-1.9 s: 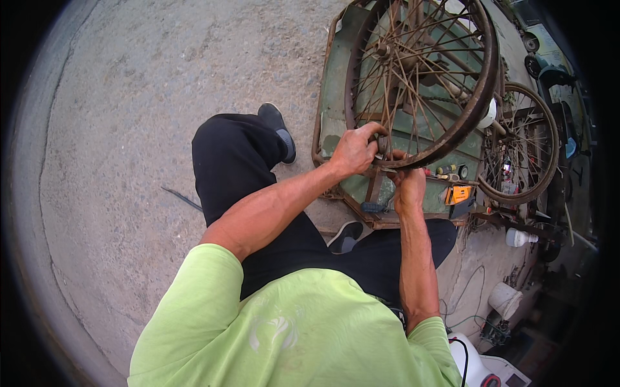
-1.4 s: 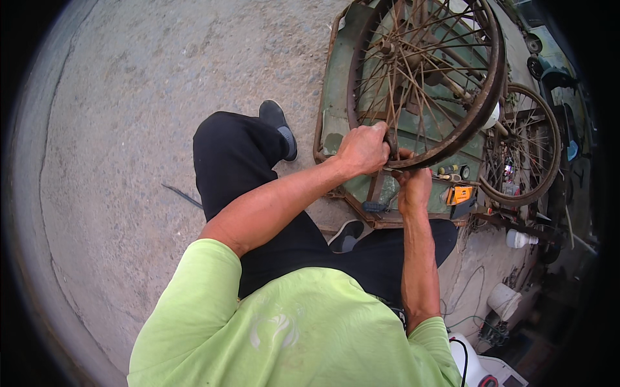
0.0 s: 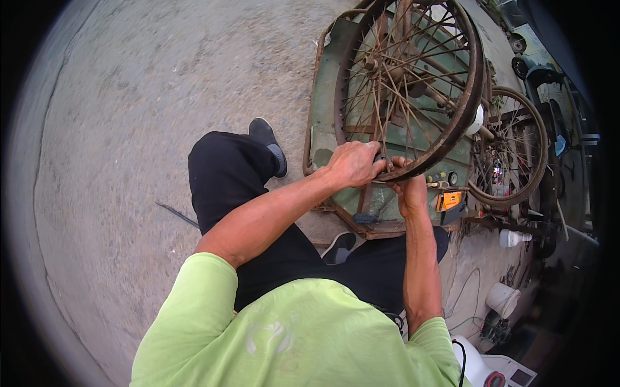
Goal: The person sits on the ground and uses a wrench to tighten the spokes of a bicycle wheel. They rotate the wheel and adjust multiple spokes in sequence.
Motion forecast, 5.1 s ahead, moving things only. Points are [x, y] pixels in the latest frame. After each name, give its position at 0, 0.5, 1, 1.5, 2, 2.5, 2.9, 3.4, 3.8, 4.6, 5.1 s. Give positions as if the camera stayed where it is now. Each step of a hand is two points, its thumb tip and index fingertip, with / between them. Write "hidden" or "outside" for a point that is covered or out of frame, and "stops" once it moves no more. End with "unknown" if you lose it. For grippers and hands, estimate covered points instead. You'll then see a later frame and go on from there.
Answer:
rusty spoked wheel without a tire: [407, 81] [407, 79] [408, 81] [405, 81] [409, 82] [393, 75] stops
left hand: [383, 163]/[372, 154] [382, 162]/[376, 149] [388, 160]/[377, 152] [389, 159]/[379, 158] [385, 163]/[377, 169] [383, 164]/[371, 165] [385, 162]/[379, 157] [388, 161]/[382, 156] stops
right hand: [403, 158]/[392, 158] [391, 127]/[374, 136] [390, 119]/[375, 129] [392, 117]/[375, 132] [394, 117]/[377, 133] [393, 121]/[374, 133] [394, 122]/[374, 132] [394, 124]/[375, 132] [392, 124]/[377, 132] [389, 142]/[379, 145] [392, 139]/[378, 141]

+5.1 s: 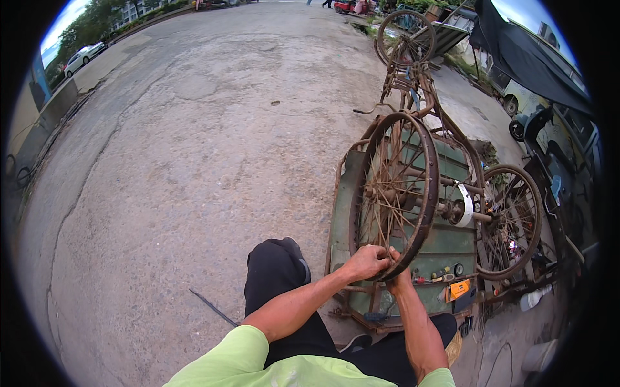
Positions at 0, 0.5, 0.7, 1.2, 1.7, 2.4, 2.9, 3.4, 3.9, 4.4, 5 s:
left hand: [388, 262]/[384, 261] [388, 258]/[382, 257] [387, 259]/[382, 262] [388, 255]/[384, 259] [389, 254]/[383, 257] [380, 248]/[381, 253] [375, 267]/[379, 262] [372, 265]/[373, 260] [378, 266]/[382, 258] [390, 261]/[387, 269] [392, 258]/[392, 254]
right hand: [392, 248]/[382, 251] [395, 242]/[388, 250] [396, 246]/[392, 254] [395, 252]/[388, 258] [398, 254]/[390, 256] [397, 257]/[390, 254] [399, 257]/[391, 255] [398, 260]/[389, 258] [411, 253]/[404, 248] [421, 244]/[408, 237] [423, 241]/[411, 233]

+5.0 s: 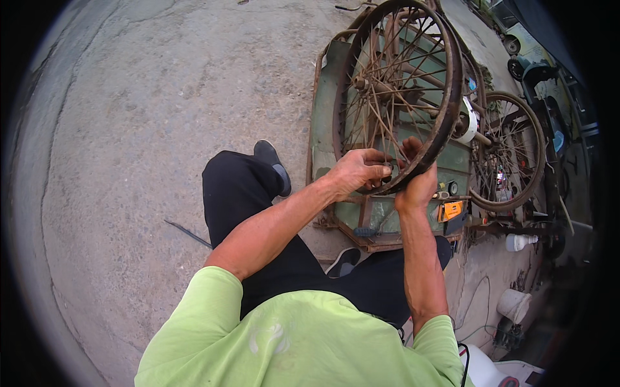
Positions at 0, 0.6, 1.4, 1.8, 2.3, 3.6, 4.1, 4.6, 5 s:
round metal spoke wrench: [387, 170] [386, 169] [382, 169] [384, 170] [386, 171] [373, 171] stops
left hand: [392, 168]/[389, 162] [395, 172]/[381, 167] [387, 174]/[376, 170] [384, 177]/[372, 172] [386, 173]/[374, 168] [365, 170]/[369, 164] [367, 173]/[376, 166] [371, 179]/[377, 168] [377, 176]/[381, 170]
right hand: [429, 151]/[413, 139] [423, 156]/[408, 142] [422, 159]/[404, 147] stops

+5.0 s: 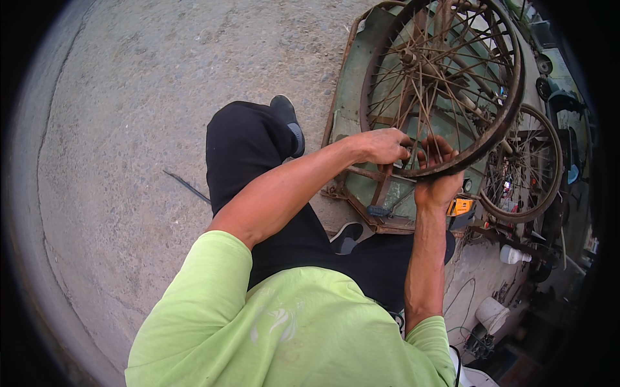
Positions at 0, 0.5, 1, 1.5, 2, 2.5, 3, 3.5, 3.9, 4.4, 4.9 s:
round metal spoke wrench: [407, 152] [406, 151] [404, 155] [404, 153] [402, 154] [404, 151] [407, 148] [408, 153] [410, 153] [407, 118] [387, 146]
left hand: [408, 157]/[411, 151] [408, 158]/[406, 153] [401, 160]/[401, 153] [406, 160]/[406, 150] [407, 160]/[410, 147] [413, 163]/[408, 150] [410, 159]/[408, 143] [407, 160]/[404, 144] [408, 160]/[409, 142] [403, 120]/[396, 114] [387, 148]/[389, 143]
right hand: [460, 152]/[440, 138] [456, 154]/[438, 139] [430, 118]/[403, 118] [432, 118]/[398, 113] [442, 129]/[413, 124] [438, 132]/[416, 126] [433, 132]/[417, 128] [435, 134]/[419, 129] stops

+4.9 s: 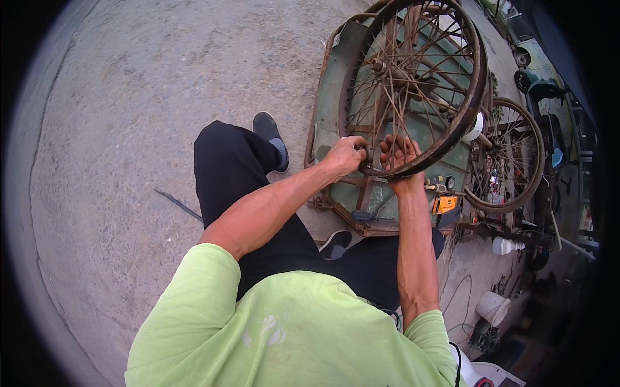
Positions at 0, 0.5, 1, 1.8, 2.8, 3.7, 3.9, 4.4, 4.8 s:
round metal spoke wrench: [365, 152] [365, 155] [374, 158] [388, 158] [383, 155] [370, 139] [364, 153] [366, 154] [372, 156]
left hand: [365, 154]/[368, 149] [363, 154]/[365, 150] [375, 158]/[374, 154] [395, 153]/[389, 157] [388, 157]/[370, 155] [369, 140]/[364, 133] [360, 153]/[361, 147] [363, 155]/[365, 145] [366, 156]/[371, 143]
right hand: [409, 139]/[397, 136] [408, 140]/[396, 135] [415, 138]/[401, 133] [428, 132]/[415, 127] [417, 140]/[407, 134] stops

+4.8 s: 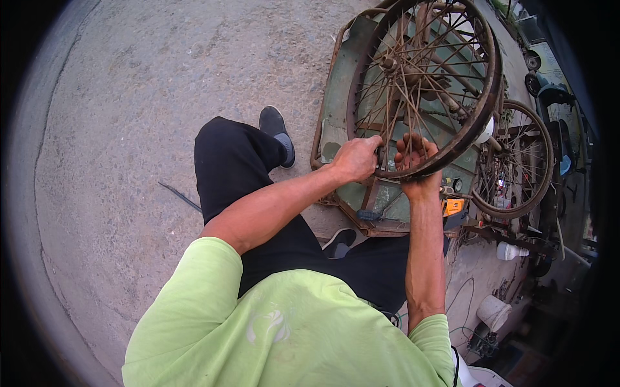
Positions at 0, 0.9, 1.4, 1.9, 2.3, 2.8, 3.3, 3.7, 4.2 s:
left hand: [373, 155]/[378, 142] [383, 156]/[380, 145] [384, 158]/[376, 141] [388, 156]/[390, 156] [393, 160]/[389, 157] [392, 162]/[391, 157] [381, 162]/[369, 157] [389, 163]/[382, 165] [387, 164]/[379, 164]
right hand: [426, 141]/[414, 134] [428, 140]/[416, 133] [428, 140]/[417, 133] [430, 139]/[418, 132] [431, 140]/[419, 133] [430, 139]/[418, 132] [398, 128]/[384, 131] [396, 121]/[381, 131] [409, 126]/[384, 132]

